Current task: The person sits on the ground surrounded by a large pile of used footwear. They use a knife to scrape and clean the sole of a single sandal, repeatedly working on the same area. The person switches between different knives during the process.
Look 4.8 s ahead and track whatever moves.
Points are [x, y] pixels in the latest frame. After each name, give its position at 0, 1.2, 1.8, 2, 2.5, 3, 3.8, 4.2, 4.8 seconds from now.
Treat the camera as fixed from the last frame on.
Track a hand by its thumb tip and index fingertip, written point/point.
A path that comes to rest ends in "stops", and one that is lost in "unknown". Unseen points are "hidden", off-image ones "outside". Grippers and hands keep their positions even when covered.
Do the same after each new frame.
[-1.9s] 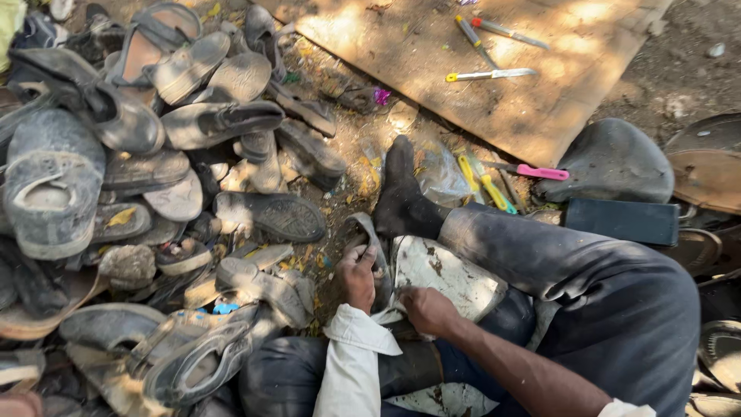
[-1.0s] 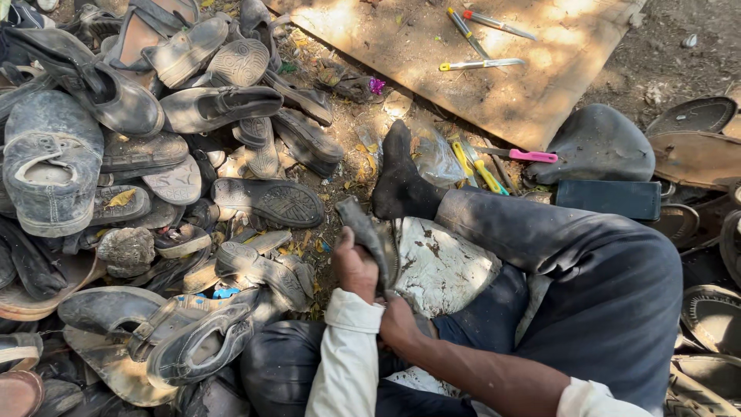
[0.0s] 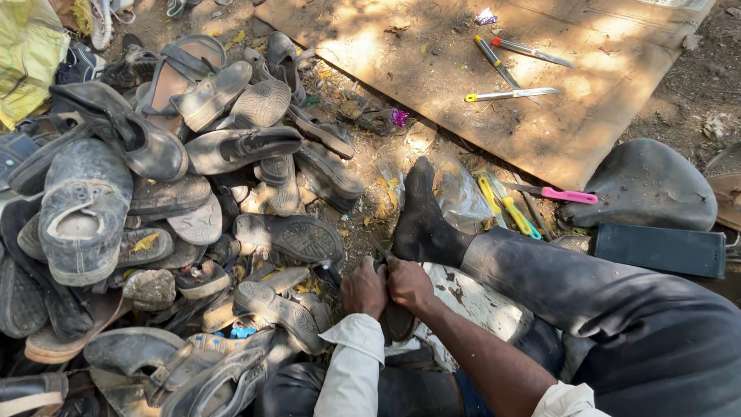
pink-handled knife: [383, 255] [387, 326] [455, 316] [487, 287] [425, 292] [498, 292] [459, 329] [483, 316] [474, 311]
black shoe upper: [373, 295] [355, 328] outside [472, 352] hidden hidden hidden hidden hidden
dark shoe sole: [398, 319] [398, 319] [398, 319] [398, 319] [398, 319] [442, 308] hidden hidden hidden
small grey shoe (upper): [281, 315] [281, 315] [281, 315] [281, 315] [281, 315] [281, 315] [255, 307] [382, 286] [386, 301]
left hand: [382, 263]/[369, 265] [341, 289]/[336, 295] [362, 381]/[356, 380] [414, 287]/[402, 276] [394, 309]/[378, 303] [336, 300]/[336, 299] [295, 313]/[252, 300] [418, 308]/[393, 284] [362, 293]/[362, 273]
right hand: [391, 273]/[389, 263] [400, 338]/[399, 336] [464, 329]/[453, 307] [492, 299]/[488, 279] [417, 319]/[432, 319] [478, 300]/[480, 302] [446, 348]/[451, 354] [463, 331]/[471, 343] [465, 330]/[470, 345]

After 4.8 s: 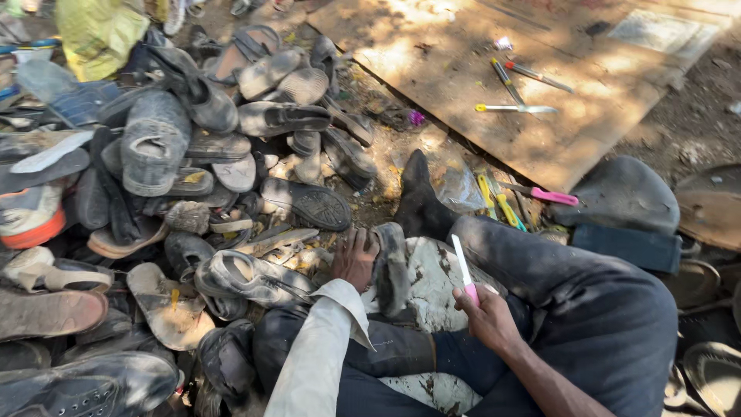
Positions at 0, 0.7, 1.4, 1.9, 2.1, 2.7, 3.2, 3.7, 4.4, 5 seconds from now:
pink-handled knife: [467, 277] [448, 298] [401, 257] [402, 265] [409, 272] [393, 285] [399, 287] [402, 279] [405, 288] [408, 297]
small grey shoe (upper): [390, 266] [396, 252] [390, 245] [393, 250] [397, 250] [396, 248] [400, 250] [397, 251] [401, 246] [396, 277]
left hand: [370, 256]/[373, 240] [385, 262]/[381, 265] [388, 261]/[386, 267] [387, 257]/[384, 263] [381, 258]/[380, 263] [389, 253]/[381, 262] [395, 259]/[385, 260] [402, 257]/[391, 262] [410, 255]/[403, 259] [419, 247]/[407, 257]
right hand: [456, 291]/[459, 308] [450, 303]/[451, 312] [411, 275]/[414, 277] [407, 277]/[410, 278] [412, 278]/[416, 292] [400, 282]/[398, 295] [404, 288]/[398, 294] [404, 281]/[403, 293] [405, 285]/[405, 294] [407, 302]/[402, 312]

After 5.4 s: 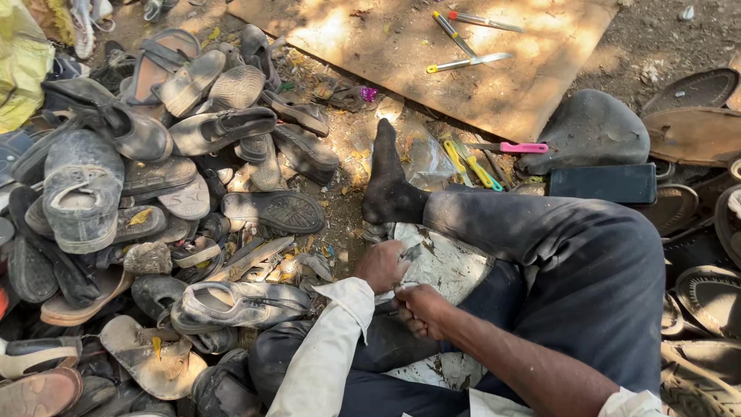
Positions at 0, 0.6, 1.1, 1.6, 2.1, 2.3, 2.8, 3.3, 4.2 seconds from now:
pink-handled knife: [394, 297] [407, 287] [405, 280] [402, 294] [410, 304] [412, 303] [443, 292] [417, 280] [410, 263]
small grey shoe (upper): [388, 246] [406, 244] [401, 243] [400, 245] [401, 251] [404, 247] [413, 255] [404, 231] [384, 250]
left hand: [409, 262]/[402, 255] [410, 241]/[404, 247] [400, 235]/[397, 240] [392, 231]/[392, 229] [407, 283]/[391, 268] [409, 279]/[393, 267] [433, 265]/[414, 266] [414, 240]/[400, 251] [387, 248]/[386, 250]
right hand: [400, 288]/[399, 304] [407, 295]/[406, 308] [401, 288]/[400, 305] [394, 305]/[394, 319] [406, 309]/[404, 320] [408, 310]/[406, 322] [441, 288]/[437, 300] [414, 285]/[415, 303] [410, 265]/[421, 280]

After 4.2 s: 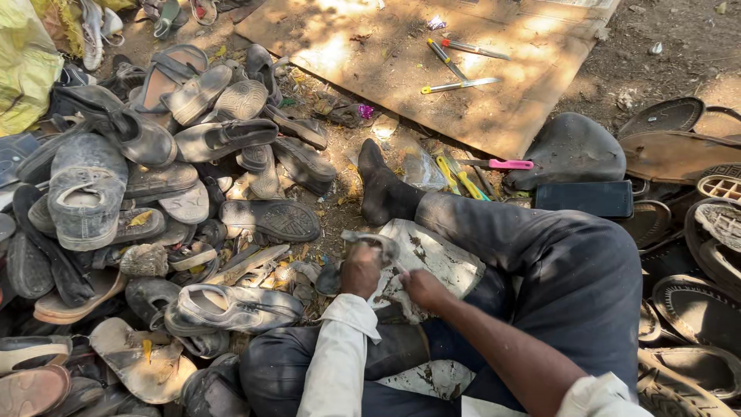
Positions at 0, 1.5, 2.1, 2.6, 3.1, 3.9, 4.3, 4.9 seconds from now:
pink-handled knife: [401, 272] [368, 310] [380, 283] [393, 265] [389, 268] [391, 298] [398, 305] [396, 308]
small grey shoe (upper): [376, 257] [346, 252] [360, 259] [374, 249] [381, 249] [375, 246] [370, 248] [356, 258]
left hand: [378, 255]/[378, 257] [353, 243]/[349, 244] [361, 269]/[348, 264] [373, 277]/[361, 266] [375, 272]/[368, 264] [378, 267]/[374, 268] [381, 265]/[382, 264] [373, 263]/[377, 258]
right hand: [400, 274]/[410, 290] [373, 310]/[380, 328] [381, 289]/[387, 305] [392, 266]/[399, 271] [394, 270]/[400, 278] [396, 304]/[402, 314] [398, 310]/[406, 331] [396, 314]/[398, 328]

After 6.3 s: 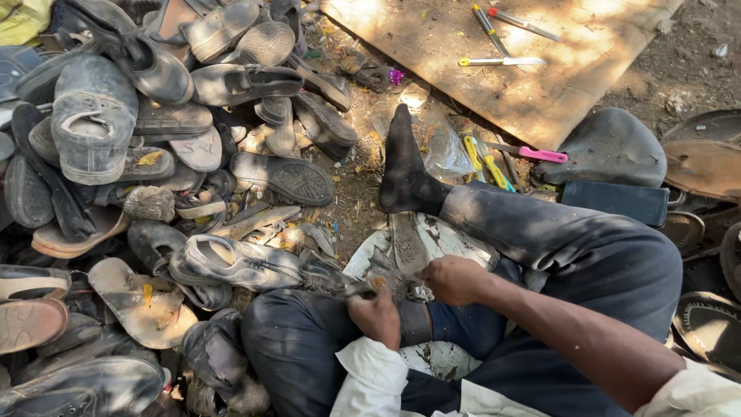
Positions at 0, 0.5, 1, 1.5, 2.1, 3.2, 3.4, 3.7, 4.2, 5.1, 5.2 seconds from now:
pink-handled knife: [417, 278] [425, 288] [450, 316] [383, 292] [366, 290] [413, 262] [422, 259] [421, 268] [422, 271] [415, 268] [417, 267]
small grey shoe (upper): [353, 281] [353, 298] [341, 306] [338, 309] [332, 317] [382, 238] [386, 240] [360, 233] [260, 11] [318, 8] [318, 8]
left hand: [384, 285]/[376, 287] [383, 309]/[372, 299] [376, 316]/[367, 307] [376, 316]/[355, 306] [375, 321]/[357, 308] [410, 275]/[375, 252] [380, 258]/[371, 253] [345, 250]/[343, 249] [313, 112]/[303, 114] [322, 88]/[310, 93] [328, 38]/[300, 27]
right hand: [430, 282]/[421, 279] [438, 293]/[422, 288] [465, 312]/[451, 303] [400, 319]/[388, 281] [398, 325]/[382, 288] [423, 264]/[417, 254] [425, 262]/[419, 254] [435, 281]/[424, 261] [437, 289]/[425, 268] stops

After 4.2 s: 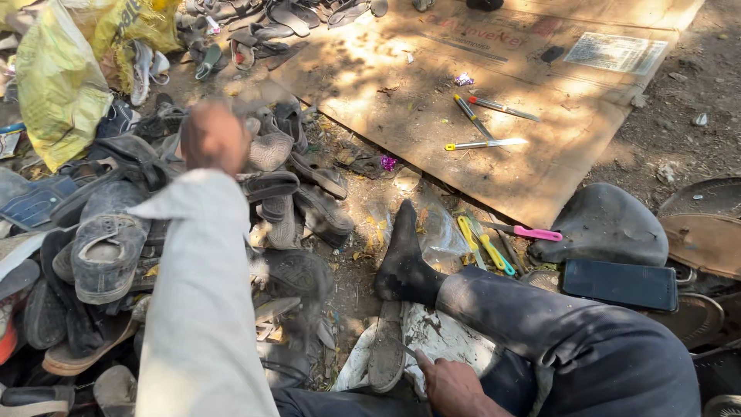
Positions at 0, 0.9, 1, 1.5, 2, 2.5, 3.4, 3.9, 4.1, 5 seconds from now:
pink-handled knife: [413, 353] [405, 352] [407, 351] [411, 322] [550, 311] [571, 341] [430, 397] [370, 330] [373, 329] [380, 333]
small grey shoe (upper): [243, 110] [297, 101] stops
grey-brown shoe sole: [387, 350] [387, 350] [387, 350] [387, 350] [493, 324] hidden hidden hidden hidden hidden
dusty grey lace-up sneaker: [229, 356] [229, 356] [229, 356] [229, 356] [220, 352] [268, 292] [363, 296] [364, 300] [364, 304] [370, 301]
left hand: [293, 200]/[285, 201] [294, 186]/[284, 189] [293, 147]/[267, 137] [374, 349]/[373, 355] [275, 352]/[280, 348] [271, 340]/[266, 341] [354, 332]/[355, 329] [354, 334]/[355, 339] [355, 333]/[358, 338] [367, 329]/[362, 327]
right hand: [430, 375]/[417, 349] [429, 374]/[419, 355] [427, 372]/[419, 356] [404, 346]/[416, 350] [490, 328]/[488, 324] [538, 339]/[522, 345] outside [369, 333]/[382, 339] [380, 341]/[394, 350] [385, 345]/[396, 344]

